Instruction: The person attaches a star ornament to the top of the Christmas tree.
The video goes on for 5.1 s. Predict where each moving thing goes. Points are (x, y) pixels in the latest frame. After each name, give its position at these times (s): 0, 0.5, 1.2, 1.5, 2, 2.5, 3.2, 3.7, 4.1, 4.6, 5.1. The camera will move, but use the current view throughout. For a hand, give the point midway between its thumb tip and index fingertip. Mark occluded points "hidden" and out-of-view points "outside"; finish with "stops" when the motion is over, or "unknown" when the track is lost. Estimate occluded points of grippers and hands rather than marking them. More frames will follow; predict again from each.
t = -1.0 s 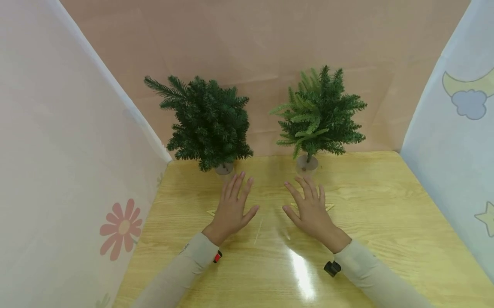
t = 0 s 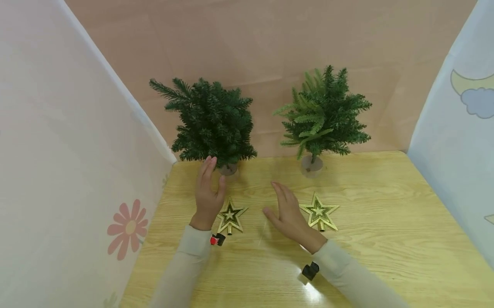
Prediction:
left hand: (222, 169) (210, 163) (215, 162) (215, 162) (212, 165) (209, 167) (207, 171) stops
right hand: (272, 197) (261, 202) (254, 206) (253, 205) (248, 207) (245, 210) (245, 211) (241, 215) stops

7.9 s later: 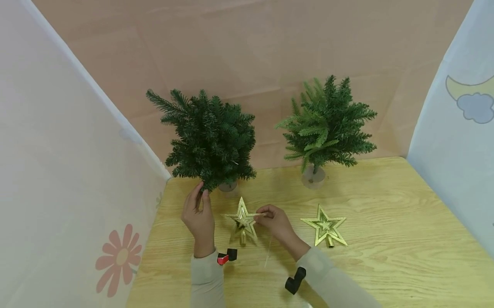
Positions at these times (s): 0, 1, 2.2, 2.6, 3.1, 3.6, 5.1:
gold star tree topper: (243, 221) (252, 205) (250, 173) (242, 162) (234, 143) (229, 123) (201, 86)
right hand: (260, 218) (272, 199) (273, 167) (267, 155) (260, 134) (255, 112) (230, 79)

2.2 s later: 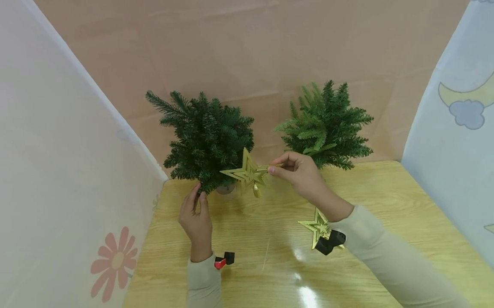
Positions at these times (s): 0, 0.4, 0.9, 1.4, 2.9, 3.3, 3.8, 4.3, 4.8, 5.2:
gold star tree topper: (249, 175) (242, 164) (234, 145) (230, 125) (203, 88) (202, 87) (201, 93) (200, 98) (201, 101) (201, 104)
right hand: (273, 169) (267, 157) (260, 137) (255, 115) (231, 81) (229, 80) (227, 84) (226, 88) (226, 91) (225, 92)

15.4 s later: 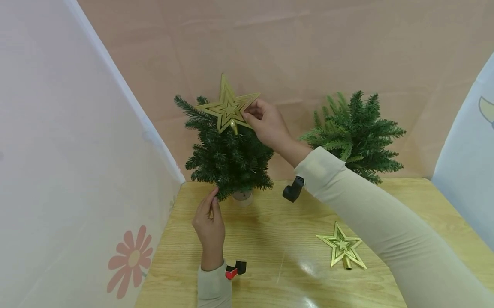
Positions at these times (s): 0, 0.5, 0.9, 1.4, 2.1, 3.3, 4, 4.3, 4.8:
left hand: (219, 196) (220, 196) (220, 197) (220, 196) (221, 196) (235, 204) (273, 205) (286, 202) (301, 193)
right hand: (246, 111) (247, 113) (247, 113) (248, 113) (251, 110) (328, 127) (370, 169) (377, 184) (377, 226)

